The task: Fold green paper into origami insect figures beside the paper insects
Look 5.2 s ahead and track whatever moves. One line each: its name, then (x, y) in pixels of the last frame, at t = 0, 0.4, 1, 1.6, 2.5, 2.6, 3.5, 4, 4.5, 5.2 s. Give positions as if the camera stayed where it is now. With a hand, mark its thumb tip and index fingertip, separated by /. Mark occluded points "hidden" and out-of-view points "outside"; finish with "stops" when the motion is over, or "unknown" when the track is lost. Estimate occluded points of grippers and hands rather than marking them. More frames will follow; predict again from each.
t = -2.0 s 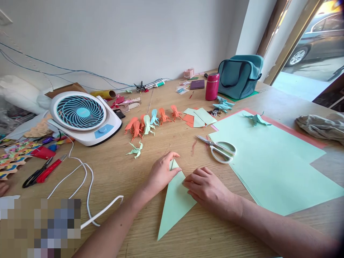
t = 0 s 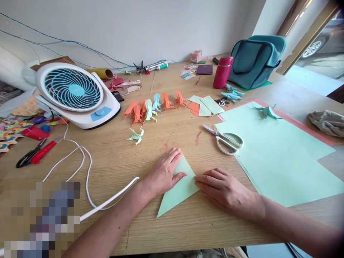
left hand: (187, 175)/(185, 154) (189, 180)/(185, 154) (188, 180)/(179, 149) (185, 173)/(182, 149) stops
right hand: (207, 190)/(196, 189) (207, 167)/(195, 167) (188, 154)/(180, 152) (191, 155)/(183, 156) (200, 169)/(194, 172) (201, 170)/(196, 174) (208, 182)/(202, 183) (211, 185)/(204, 187) (215, 191)/(206, 191) (210, 183)/(201, 182)

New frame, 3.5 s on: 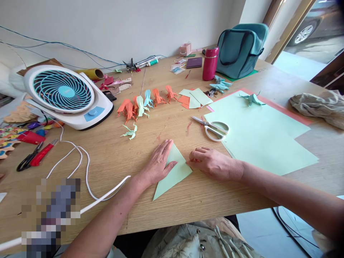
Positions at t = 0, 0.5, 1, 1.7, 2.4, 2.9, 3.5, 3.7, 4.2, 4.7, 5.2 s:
folded green paper triangle: (175, 173) (174, 174) (174, 174) (174, 173) (175, 176) (172, 171) (171, 165) (168, 157) (172, 139) (173, 132) (171, 134)
right hand: (196, 166)/(191, 169) (199, 169)/(194, 172) (202, 173)/(196, 175) (198, 167)/(191, 167) (203, 178)/(199, 180) (204, 176)/(198, 179) (184, 157)/(184, 152) (178, 153)/(193, 157) (189, 137)/(189, 150) (194, 131)/(181, 135) (186, 145)/(178, 139)

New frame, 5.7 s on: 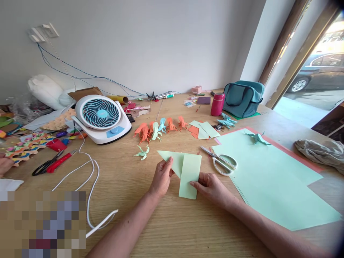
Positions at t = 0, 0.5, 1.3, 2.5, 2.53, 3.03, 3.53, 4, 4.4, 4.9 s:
folded green paper triangle: (178, 163) (175, 160) (168, 154) (157, 151) (157, 151) (157, 152) (157, 152) (156, 153) stops
white-handled scissors: (220, 161) (220, 161) (220, 161) (217, 159) (217, 158) (204, 176) (204, 183) stops
left hand: (173, 157)/(179, 161) (156, 148)/(166, 145) (180, 162)/(181, 161) (170, 156)/(167, 155) stops
right hand: (191, 183)/(199, 188) (193, 175)/(200, 183) (193, 177)/(194, 190) (219, 163)/(224, 163) (219, 162)/(224, 163) (198, 178)/(199, 182) (201, 181)/(200, 196) (203, 176)/(198, 192) stops

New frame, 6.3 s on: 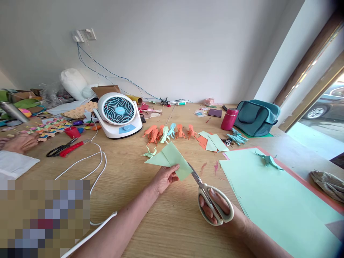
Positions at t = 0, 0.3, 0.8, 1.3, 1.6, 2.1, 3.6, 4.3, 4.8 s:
folded green paper triangle: (165, 157) (165, 157) (166, 157) (167, 158) (170, 160) (170, 160) (173, 162) (175, 164) (177, 165)
left hand: (180, 166)/(178, 164) (181, 166)/(179, 164) (181, 167)/(180, 166) (183, 168)/(182, 166) (186, 172)/(186, 169) (186, 171)/(185, 169) (189, 175)/(188, 171) (192, 177)/(192, 172) (193, 179)/(194, 177)

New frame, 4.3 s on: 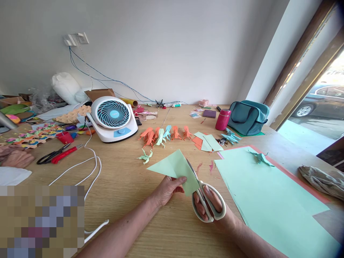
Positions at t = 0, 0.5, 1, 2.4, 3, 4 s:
left hand: (187, 178)/(188, 173) (189, 179)/(190, 177) (189, 180)/(191, 178) (193, 185)/(192, 185) (193, 185)/(197, 175) (184, 173)/(181, 165)
right hand: (204, 186)/(197, 203) (204, 185)/(196, 202) (204, 186)/(198, 202) (204, 184)/(199, 202) (207, 183)/(205, 207) (205, 185)/(203, 210)

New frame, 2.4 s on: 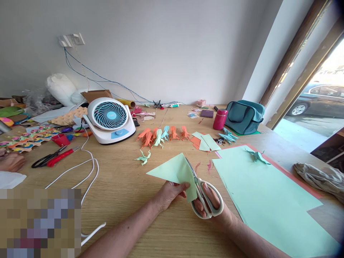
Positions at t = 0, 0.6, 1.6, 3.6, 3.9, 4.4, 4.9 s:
left hand: (191, 184)/(190, 185) (191, 185)/(195, 175) (183, 173)/(179, 165) (185, 177)/(183, 170) (185, 178)/(184, 171) (186, 177)/(184, 170) (187, 178)/(186, 177)
right hand: (202, 183)/(197, 201) (205, 182)/(203, 206) (203, 185)/(201, 209) unknown

